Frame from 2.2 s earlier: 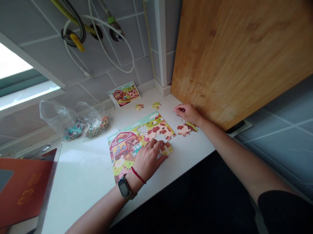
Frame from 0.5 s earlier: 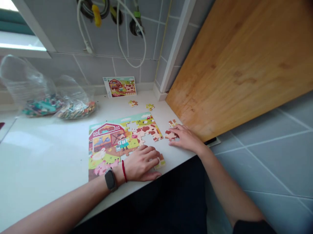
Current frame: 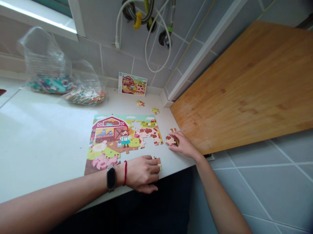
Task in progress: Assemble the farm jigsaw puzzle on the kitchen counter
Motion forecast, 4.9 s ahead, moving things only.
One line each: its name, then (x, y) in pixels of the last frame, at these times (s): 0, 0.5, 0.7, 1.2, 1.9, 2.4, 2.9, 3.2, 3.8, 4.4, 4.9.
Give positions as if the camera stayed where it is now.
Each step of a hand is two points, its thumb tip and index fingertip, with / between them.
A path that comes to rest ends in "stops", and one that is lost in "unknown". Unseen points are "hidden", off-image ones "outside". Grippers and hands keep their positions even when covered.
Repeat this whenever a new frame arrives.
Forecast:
cow-spotted puzzle piece: (171, 140) (153, 141) (152, 141) (151, 142) (151, 141) (155, 139) stops
white fence corner puzzle piece: (158, 162) (158, 162) (158, 162) (158, 162) (158, 162) (158, 162) (158, 162) (158, 162) (157, 163) (159, 151) (160, 151)
left hand: (156, 189)/(151, 182) (158, 186)/(151, 182) (158, 183)/(152, 180) (160, 180)/(151, 180) (159, 178)/(151, 178) (158, 178)/(150, 178) (158, 178)/(150, 178) (158, 178)/(151, 178) (157, 187)/(150, 183) (156, 166)/(154, 167) (156, 168)/(153, 169)
right hand: (170, 147)/(168, 136) (151, 150)/(148, 135) (151, 150)/(150, 137) (148, 148)/(145, 139) (148, 148)/(146, 139) (167, 135)/(164, 134) (167, 135)/(164, 134) (169, 134)/(166, 134) (161, 158)/(159, 148) (161, 156)/(161, 151) (162, 156)/(164, 147)

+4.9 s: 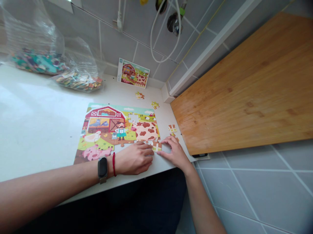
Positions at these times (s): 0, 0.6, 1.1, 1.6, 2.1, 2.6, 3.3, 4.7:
left hand: (151, 163)/(148, 164) (151, 164)/(150, 164) (149, 170)/(154, 164) (151, 174)/(154, 164) (152, 166)/(156, 153) (152, 174)/(148, 175) (150, 166)/(155, 160) (172, 142)/(169, 137)
right hand: (158, 152)/(160, 143) (159, 148)/(158, 140) (158, 149)/(158, 140) (159, 149)/(159, 140) (159, 149)/(159, 139) (170, 144)/(166, 142) (171, 146)/(167, 146) (191, 138)/(189, 131)

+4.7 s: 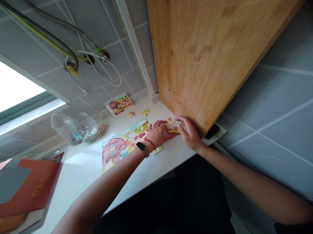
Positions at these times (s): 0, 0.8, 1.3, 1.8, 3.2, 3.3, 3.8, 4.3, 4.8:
brown and green path puzzle piece: (173, 131) (172, 143) (169, 140) (169, 136) (167, 140) stops
white fence edge puzzle piece: (170, 122) (170, 122) (170, 122) (170, 122) (162, 120) (159, 122) (144, 152) (148, 153) (149, 152)
left hand: (173, 136)/(167, 133) (163, 144)/(167, 143) (162, 145)/(164, 143) (164, 127)/(162, 122) (159, 120)/(157, 119) (157, 120)/(155, 122) (141, 150)/(141, 151) (147, 162)/(152, 155) (148, 162)/(151, 156)
right hand: (178, 125)/(175, 118) (178, 125)/(174, 126) (174, 128)/(171, 129) (170, 135)/(167, 133) (168, 138)/(167, 137) stops

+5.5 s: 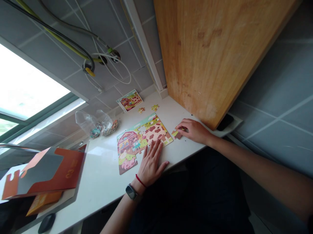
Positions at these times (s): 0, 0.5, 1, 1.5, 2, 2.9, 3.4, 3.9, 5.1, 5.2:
brown and green path puzzle piece: (177, 134) (176, 135) (153, 149) (151, 152) (151, 152) (150, 151) (150, 151) (149, 152) (141, 157) (141, 157)
left hand: (166, 161)/(163, 143) (145, 158)/(148, 157) (128, 154)/(131, 150) (135, 165)/(139, 161) (142, 171)/(145, 161) (140, 165)/(144, 158) (140, 165)/(143, 160) (133, 159)/(139, 156) (126, 149)/(131, 153) (126, 149)/(132, 153)
right hand: (178, 130)/(177, 130) (175, 130)/(177, 130) (153, 144)/(153, 145) (152, 143)/(151, 144) (157, 150)/(146, 153) (160, 150)/(151, 153) (156, 151)/(148, 153) (148, 159)/(144, 149) (140, 161)/(136, 159) (140, 161)/(135, 159)

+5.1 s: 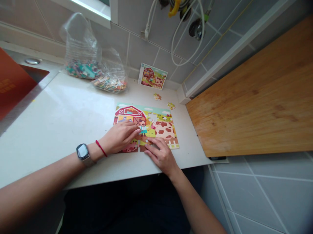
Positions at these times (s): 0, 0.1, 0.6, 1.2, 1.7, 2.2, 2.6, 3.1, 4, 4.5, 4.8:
yellow-green puzzle piece: (171, 106) (171, 106) (171, 106) (171, 106) (171, 106) (171, 106) (171, 106) (172, 105) (166, 110) (167, 114) (163, 113)
left hand: (141, 130)/(137, 137) (141, 131)/(138, 137) (141, 131)/(138, 137) (141, 142)/(141, 137) (141, 146)/(143, 137) (143, 152)/(148, 135) (144, 151)/(148, 135) (146, 148)/(148, 134) (156, 116)/(157, 106) (157, 118)/(158, 111) (154, 116)/(157, 108)
right hand: (146, 151)/(142, 146) (146, 151)/(142, 146) (144, 152)/(140, 147) (146, 151)/(140, 145) (154, 145)/(150, 140) (164, 140)/(161, 133) (171, 111)/(173, 107) (168, 107)/(172, 104) (163, 109)/(167, 111) (162, 115)/(168, 116) (162, 112)/(162, 110)

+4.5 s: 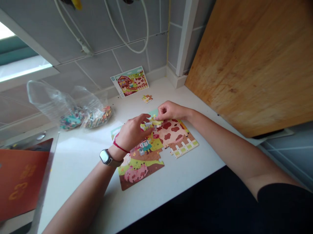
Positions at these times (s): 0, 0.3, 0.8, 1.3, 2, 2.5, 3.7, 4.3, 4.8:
yellow-green puzzle piece: (155, 122) (153, 121) (147, 124) stops
orange and yellow puzzle piece: (147, 98) (147, 98) (147, 98) (147, 98) (147, 98) (147, 98) (163, 147) (166, 156) (167, 161)
left hand: (152, 128)/(150, 118) (149, 126)/(148, 114) (144, 128)/(146, 122) (143, 129)/(145, 124) (147, 130)/(144, 125) (147, 129)/(145, 123) (141, 150)/(149, 132) (155, 149)/(164, 145) (153, 150)/(160, 144)
right hand: (154, 123)/(163, 117) (153, 119)/(155, 114) (150, 121)/(150, 121) (150, 123)/(148, 122) (151, 122)/(150, 120) (153, 108)/(152, 101) (164, 149)/(170, 142) (171, 156)/(173, 151) (164, 152)/(163, 151)

